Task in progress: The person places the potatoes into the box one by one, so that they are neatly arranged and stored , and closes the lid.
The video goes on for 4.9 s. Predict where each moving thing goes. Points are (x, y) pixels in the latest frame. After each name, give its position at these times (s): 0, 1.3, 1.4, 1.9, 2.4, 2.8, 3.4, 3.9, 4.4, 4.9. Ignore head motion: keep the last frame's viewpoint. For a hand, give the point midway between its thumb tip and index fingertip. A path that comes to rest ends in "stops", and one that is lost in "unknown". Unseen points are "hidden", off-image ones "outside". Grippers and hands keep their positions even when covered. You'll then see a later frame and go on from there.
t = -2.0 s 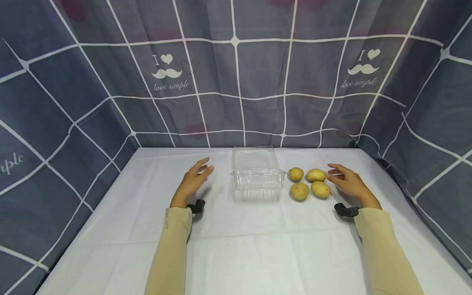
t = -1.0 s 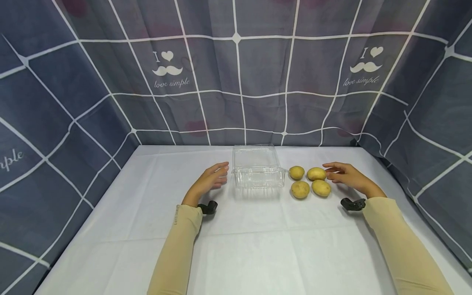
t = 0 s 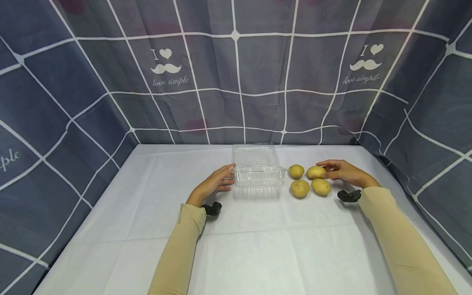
oval yellow potato: (316, 173) (316, 171) (316, 171) (319, 167) (318, 165) (315, 166) (310, 165) (302, 165) (296, 164) (290, 165)
left hand: (231, 167) (234, 171) (234, 172) (235, 174) (235, 177) stops
right hand: (321, 172) (319, 172) (320, 172) (323, 167) (321, 166) (319, 167) (313, 167) (307, 166) (300, 165) (294, 167)

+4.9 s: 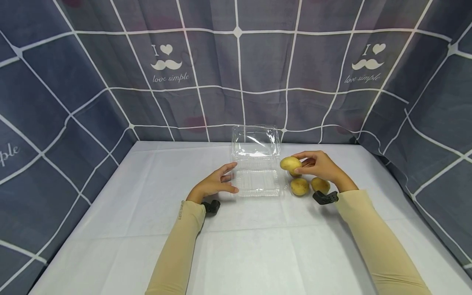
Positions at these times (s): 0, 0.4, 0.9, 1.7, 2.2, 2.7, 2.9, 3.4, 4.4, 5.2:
oval yellow potato: (291, 164) (286, 166) (280, 168) (270, 171) (264, 173) (257, 176) (255, 176) (252, 178) (247, 183) (247, 185)
right hand: (294, 165) (290, 167) (283, 169) (273, 173) (266, 175) (259, 177) (257, 178) (253, 179) (248, 185) (249, 186)

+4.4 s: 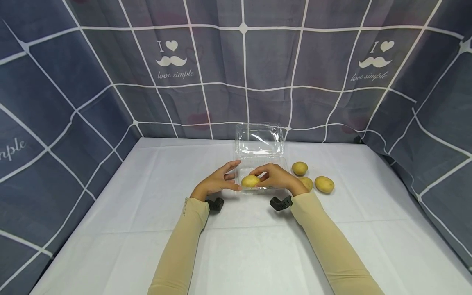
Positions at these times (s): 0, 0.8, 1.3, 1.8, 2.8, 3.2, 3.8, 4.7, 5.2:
right hand: (251, 183) (252, 184) (252, 181) (255, 175) (280, 169) (288, 171) (298, 171) (318, 167) (322, 171)

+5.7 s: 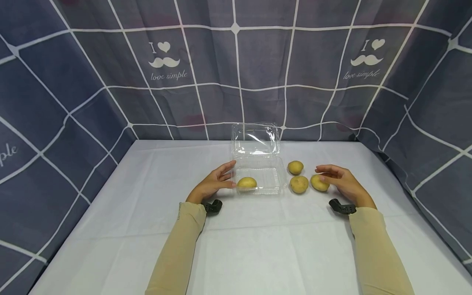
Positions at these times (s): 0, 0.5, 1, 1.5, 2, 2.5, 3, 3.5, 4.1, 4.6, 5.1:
oval yellow potato: (320, 183) (320, 183) (320, 182) (320, 182) (321, 180) (321, 176) (319, 173) (314, 171) (308, 170) (303, 170) (296, 170)
right hand: (318, 175) (319, 178) (318, 182) (319, 182) (320, 180) (320, 177) (318, 172) (314, 170) (308, 169) (303, 169) (297, 169)

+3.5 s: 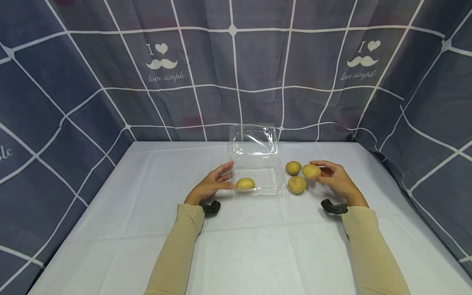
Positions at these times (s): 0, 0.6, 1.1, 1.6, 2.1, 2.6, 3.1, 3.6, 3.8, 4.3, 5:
oval yellow potato: (311, 171) (306, 171) (300, 171) (294, 170) (290, 170) (283, 170) (278, 169) (272, 167) (270, 167) (264, 167) (254, 166)
right hand: (312, 170) (306, 170) (301, 170) (295, 170) (291, 170) (284, 170) (278, 169) (273, 166) (271, 166) (264, 167) (254, 166)

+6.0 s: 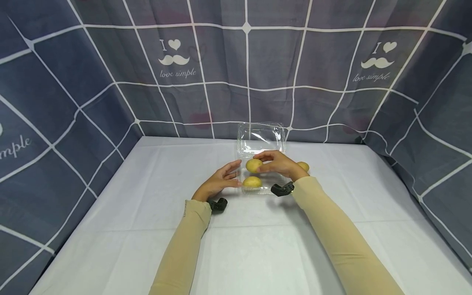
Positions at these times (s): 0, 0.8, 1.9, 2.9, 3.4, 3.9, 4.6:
right hand: (254, 165) (250, 168) (249, 170) (254, 163) (258, 164) (267, 163) (279, 168)

